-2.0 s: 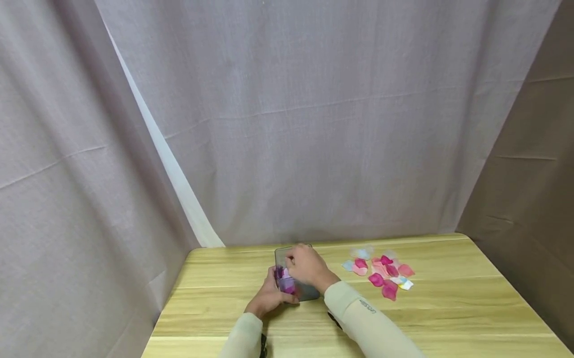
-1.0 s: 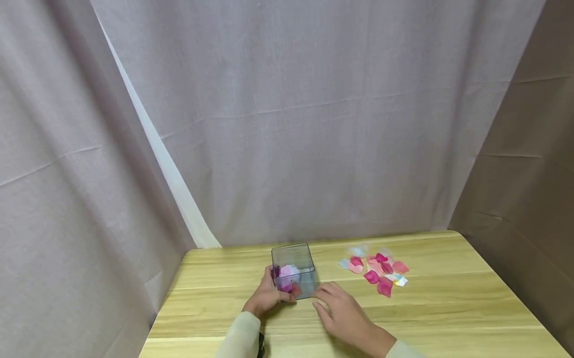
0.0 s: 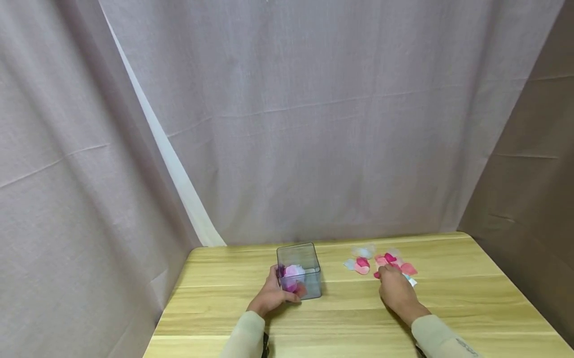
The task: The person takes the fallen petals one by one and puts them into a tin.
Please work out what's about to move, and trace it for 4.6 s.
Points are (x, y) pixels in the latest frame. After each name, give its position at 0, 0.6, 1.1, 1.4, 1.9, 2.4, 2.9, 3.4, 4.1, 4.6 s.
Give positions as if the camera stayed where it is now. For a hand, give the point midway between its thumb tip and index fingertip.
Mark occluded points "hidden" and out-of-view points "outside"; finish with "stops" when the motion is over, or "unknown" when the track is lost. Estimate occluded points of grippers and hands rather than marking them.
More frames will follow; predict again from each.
magenta petal: (377, 274) (367, 261) (347, 262) (322, 261) (292, 256) (289, 265) hidden hidden hidden (308, 279)
right hand: (392, 280) (374, 263) (356, 257) (330, 256) (301, 256) (301, 259) (299, 259) (298, 257) (299, 253) (326, 284)

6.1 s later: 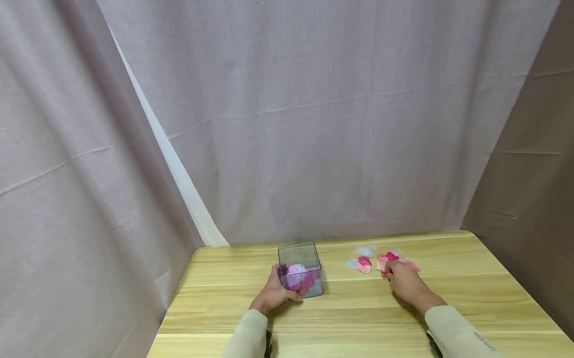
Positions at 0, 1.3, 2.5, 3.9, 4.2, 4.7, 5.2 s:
deep pink petal: (385, 273) (292, 257) hidden hidden hidden hidden hidden
right hand: (394, 274) (303, 260) (302, 261) (301, 248) (325, 263) (369, 265) (397, 263)

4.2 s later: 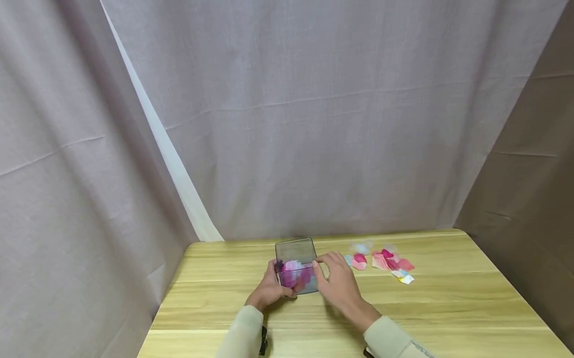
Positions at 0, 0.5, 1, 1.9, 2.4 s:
large light pink petal: (379, 262) (379, 262) (378, 260) (363, 249) (331, 253)
right hand: (322, 260) (365, 263) (392, 261) (372, 248) (342, 251)

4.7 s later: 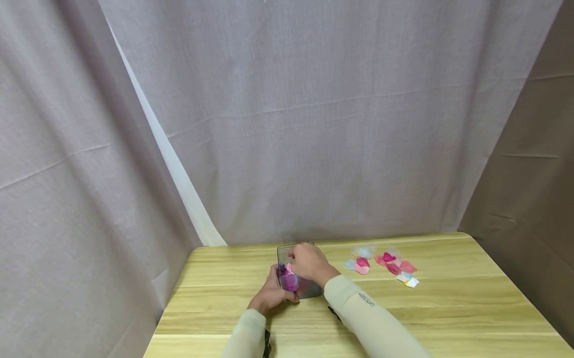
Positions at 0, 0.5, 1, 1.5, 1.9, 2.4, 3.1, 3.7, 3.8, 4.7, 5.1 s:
small light pink petal: (361, 270) (361, 270) (361, 270) (361, 270) (361, 270) (360, 268) (361, 264) (362, 255) (361, 253) (300, 253) (290, 258)
right hand: (299, 257) (300, 257) (298, 255) (311, 279) (341, 280) (370, 268) (375, 269) (375, 258) (372, 257) (312, 256) (303, 260)

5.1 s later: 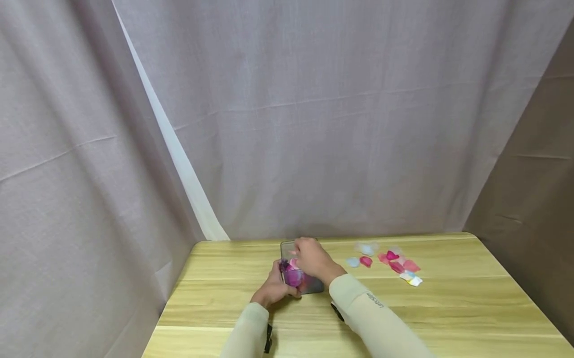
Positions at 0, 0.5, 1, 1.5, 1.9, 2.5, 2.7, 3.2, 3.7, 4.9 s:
bright pink petal: (366, 262) (366, 262) (366, 262) (366, 262) (366, 262) (366, 262) (366, 262) (366, 262) (364, 260) (361, 248)
right hand: (307, 256) (306, 257) (307, 259) (307, 260) (307, 260) (306, 254) (315, 273) (347, 275) (372, 260) (373, 248)

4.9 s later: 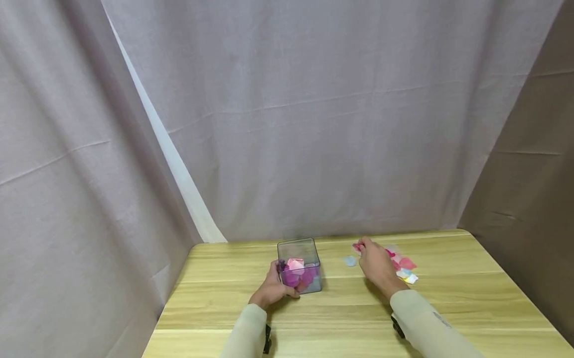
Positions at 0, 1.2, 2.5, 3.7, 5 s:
bright pink petal: (358, 247) (294, 248) (294, 264) stops
right hand: (369, 247) (300, 249) (301, 251) (306, 269) (356, 260)

